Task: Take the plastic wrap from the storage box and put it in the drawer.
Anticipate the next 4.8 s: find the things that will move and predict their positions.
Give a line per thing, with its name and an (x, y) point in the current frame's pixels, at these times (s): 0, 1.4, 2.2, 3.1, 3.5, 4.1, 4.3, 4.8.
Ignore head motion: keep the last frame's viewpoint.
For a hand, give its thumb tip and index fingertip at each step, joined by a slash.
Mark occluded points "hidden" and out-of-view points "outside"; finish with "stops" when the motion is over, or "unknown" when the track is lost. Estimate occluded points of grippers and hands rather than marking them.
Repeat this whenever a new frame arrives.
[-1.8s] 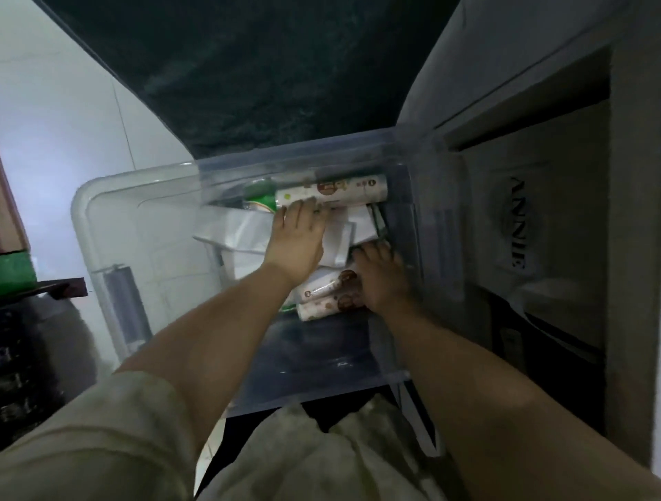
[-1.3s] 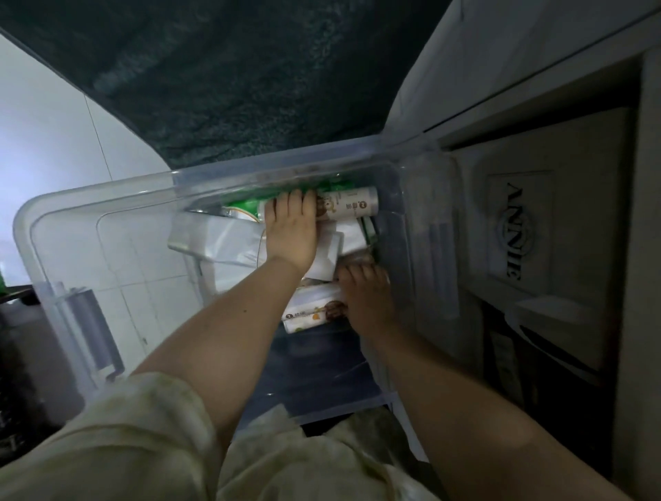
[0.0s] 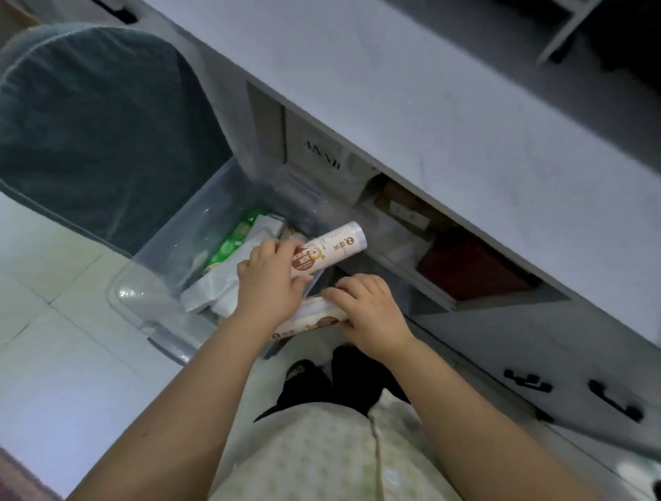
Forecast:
labelled plastic wrap roll: (316, 253) outside outside outside outside outside outside outside
labelled plastic wrap roll: (310, 318) outside outside outside outside stops
left hand: (307, 277)/(301, 245) outside outside outside outside outside outside outside
right hand: (345, 327)/(329, 295) outside outside outside outside outside outside outside

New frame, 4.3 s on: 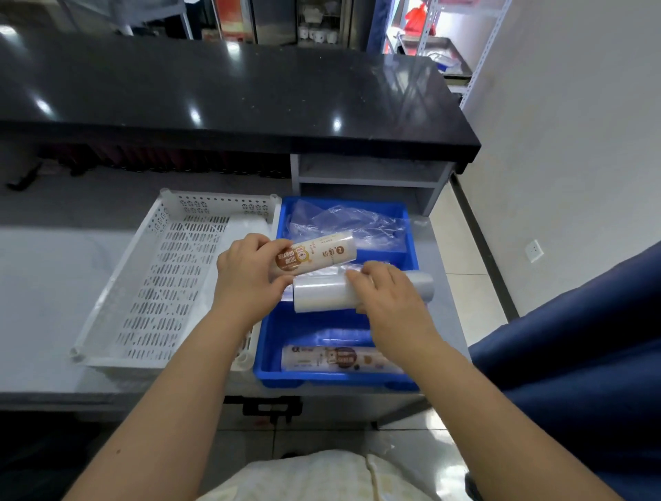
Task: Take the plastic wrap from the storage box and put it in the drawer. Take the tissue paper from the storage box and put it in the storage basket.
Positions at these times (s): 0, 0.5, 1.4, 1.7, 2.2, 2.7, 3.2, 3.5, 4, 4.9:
labelled plastic wrap roll: (310, 255) (367, 327) hidden hidden hidden hidden hidden hidden hidden hidden
unlabelled plastic wrap roll: (362, 289) (415, 265) (344, 333) (366, 339) stops
left hand: (290, 277)/(287, 242) (354, 340)/(358, 303) (253, 324)/(254, 301) (214, 350)/(213, 324) outside outside outside outside outside outside
right hand: (371, 320)/(352, 274) (415, 290)/(412, 248) (336, 352)/(323, 316) (258, 349)/(248, 317) outside outside outside outside outside outside

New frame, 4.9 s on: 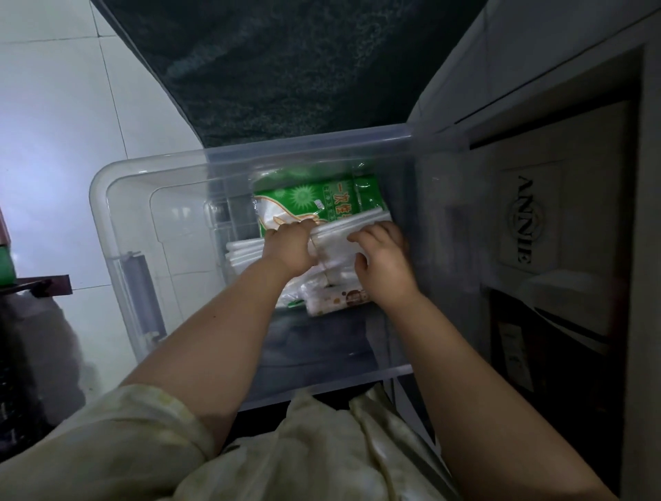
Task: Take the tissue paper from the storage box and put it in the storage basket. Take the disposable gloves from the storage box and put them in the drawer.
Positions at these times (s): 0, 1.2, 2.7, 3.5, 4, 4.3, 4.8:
banded white tissue paper bundle: (313, 244) outside outside outside stops
left hand: (318, 257)/(314, 227) outside outside outside (199, 438)/(207, 372) (241, 335)/(245, 289) (318, 257)/(312, 221)
right hand: (366, 261)/(355, 242) outside outside outside (352, 491)/(370, 429) (330, 346)/(336, 303) (358, 251)/(350, 230)

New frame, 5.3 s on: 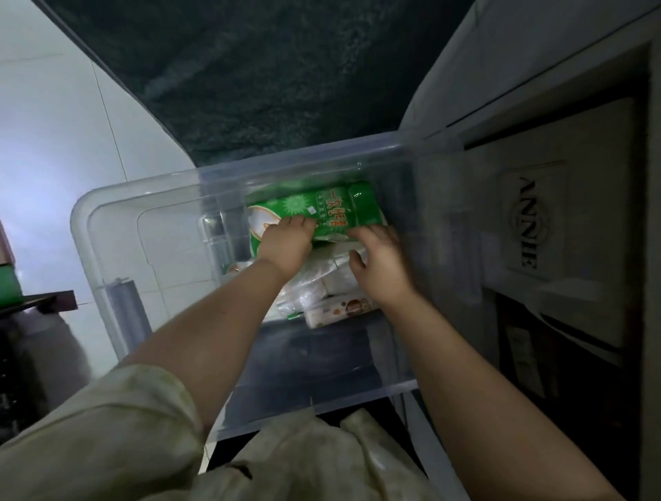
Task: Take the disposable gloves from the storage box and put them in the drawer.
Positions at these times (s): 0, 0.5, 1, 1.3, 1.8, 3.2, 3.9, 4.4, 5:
green disposable glove packs: (315, 215) (327, 245) outside hidden outside outside outside outside outside
left hand: (301, 238)/(307, 217) (292, 277)/(311, 246) outside unknown
right hand: (357, 255)/(350, 234) (377, 330)/(369, 292) outside outside outside outside outside outside outside

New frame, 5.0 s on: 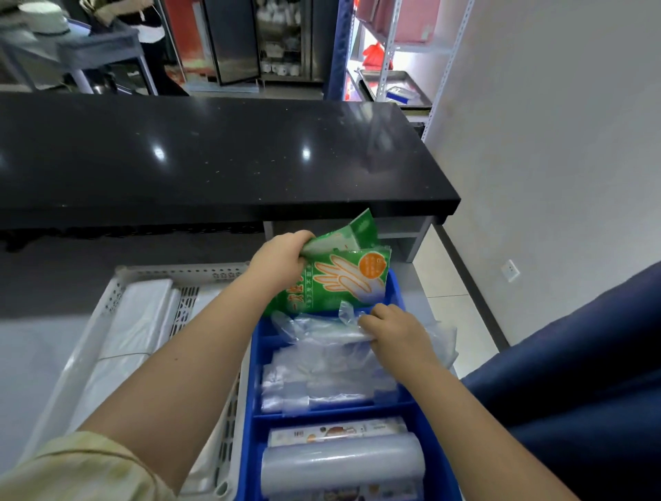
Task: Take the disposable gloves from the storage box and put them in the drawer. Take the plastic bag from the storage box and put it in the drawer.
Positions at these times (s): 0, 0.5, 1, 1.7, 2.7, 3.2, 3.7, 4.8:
green disposable glove packs: (333, 275) (338, 281) (331, 274) (319, 285) stops
loose clear plastic gloves: (351, 333) (353, 329) (345, 318) (332, 325) (356, 318) stops
left hand: (299, 259)/(312, 238) (334, 269)/(344, 248) (319, 258)/(327, 232) (325, 335)/(320, 325) (202, 361)/(199, 333) outside unknown
right hand: (379, 348)/(373, 334) (372, 347)/(368, 324) (373, 320)/(359, 305) (350, 325)/(344, 320) (247, 356)/(228, 336) outside unknown

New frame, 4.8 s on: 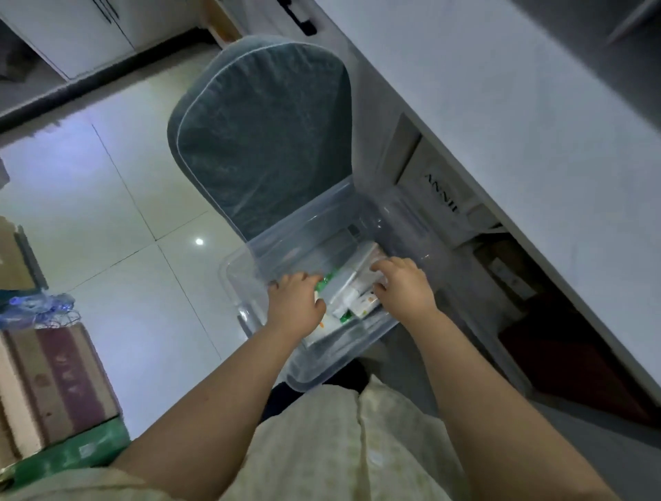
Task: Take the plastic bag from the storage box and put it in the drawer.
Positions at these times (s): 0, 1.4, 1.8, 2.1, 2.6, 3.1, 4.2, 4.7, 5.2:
banded clear plastic bag bundles: (349, 279) (333, 258) (365, 240) (468, 276) outside outside outside outside outside
left hand: (320, 297)/(321, 275) (320, 258)/(322, 247) (345, 235)/(354, 223) (437, 277)/(451, 268) outside outside outside outside outside
right hand: (380, 283)/(374, 267) (357, 284)/(346, 276) (383, 275)/(372, 267) (470, 323)/(453, 309) outside unknown

